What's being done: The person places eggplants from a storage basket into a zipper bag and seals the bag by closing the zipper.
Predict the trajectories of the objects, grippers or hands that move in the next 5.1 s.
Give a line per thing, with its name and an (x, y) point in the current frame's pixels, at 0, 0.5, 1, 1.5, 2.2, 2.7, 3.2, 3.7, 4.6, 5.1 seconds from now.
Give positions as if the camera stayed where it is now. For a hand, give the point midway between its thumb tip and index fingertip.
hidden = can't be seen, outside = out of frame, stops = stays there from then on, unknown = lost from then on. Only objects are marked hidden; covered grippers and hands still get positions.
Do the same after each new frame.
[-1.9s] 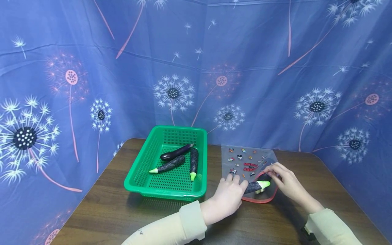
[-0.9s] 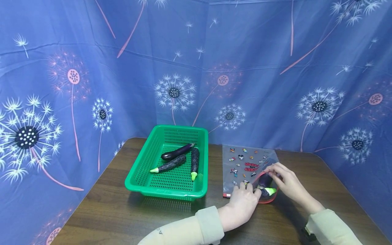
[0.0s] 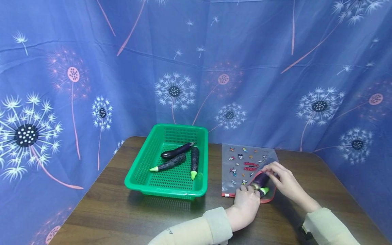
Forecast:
left hand: (259, 199) (258, 200) (255, 202) (249, 204) (247, 208) (247, 208) (248, 207) (250, 206) (257, 203) (261, 198)

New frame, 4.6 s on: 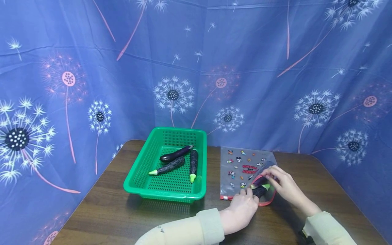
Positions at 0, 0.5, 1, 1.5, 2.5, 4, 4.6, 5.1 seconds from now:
dark eggplant with green stem: (258, 192) (260, 189) (261, 187) (263, 186) stops
left hand: (257, 205) (260, 201) (263, 202) (266, 204) (270, 203) (267, 198) (266, 205) (266, 208)

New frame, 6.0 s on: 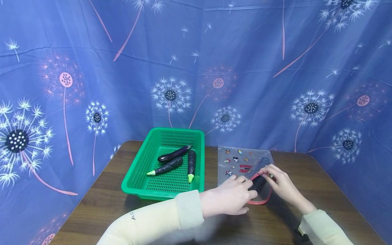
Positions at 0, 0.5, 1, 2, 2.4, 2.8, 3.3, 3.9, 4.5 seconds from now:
left hand: (254, 206) (248, 204) (234, 193) (198, 161) (189, 155) (182, 155) (177, 158) (177, 164) (176, 166)

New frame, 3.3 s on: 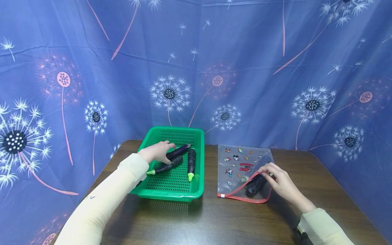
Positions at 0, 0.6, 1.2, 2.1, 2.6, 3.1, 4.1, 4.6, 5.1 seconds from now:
dark eggplant with green stem: (168, 165) (168, 165) (170, 164) (172, 164) (172, 164) (172, 164) (171, 157) (171, 153) (173, 149)
left hand: (177, 157) (176, 163) (175, 165) (177, 163) (176, 163) (176, 161) (176, 156) (175, 153) (179, 149)

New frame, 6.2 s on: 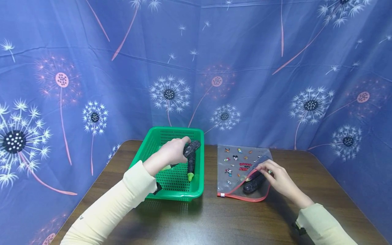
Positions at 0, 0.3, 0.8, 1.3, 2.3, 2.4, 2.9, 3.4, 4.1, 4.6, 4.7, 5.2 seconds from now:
dark eggplant with green stem: (185, 153) (190, 155) (199, 157) (206, 164) (222, 174) (224, 176) (234, 179) (242, 183) (247, 186) (245, 189) stops
left hand: (193, 152) (198, 154) (206, 156) (213, 162) (230, 176) (231, 177) (241, 182) (247, 185) (251, 191) (256, 194) (257, 194) (259, 195)

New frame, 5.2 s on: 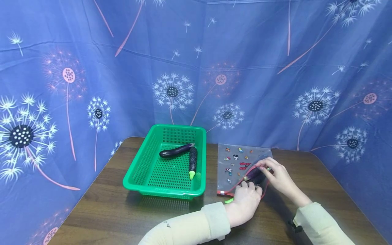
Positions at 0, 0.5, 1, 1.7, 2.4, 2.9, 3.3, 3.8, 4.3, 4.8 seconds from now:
left hand: (260, 196) (262, 195) (263, 193) (259, 197) (249, 200) (244, 204) (244, 205) (245, 205) (247, 205) (251, 203)

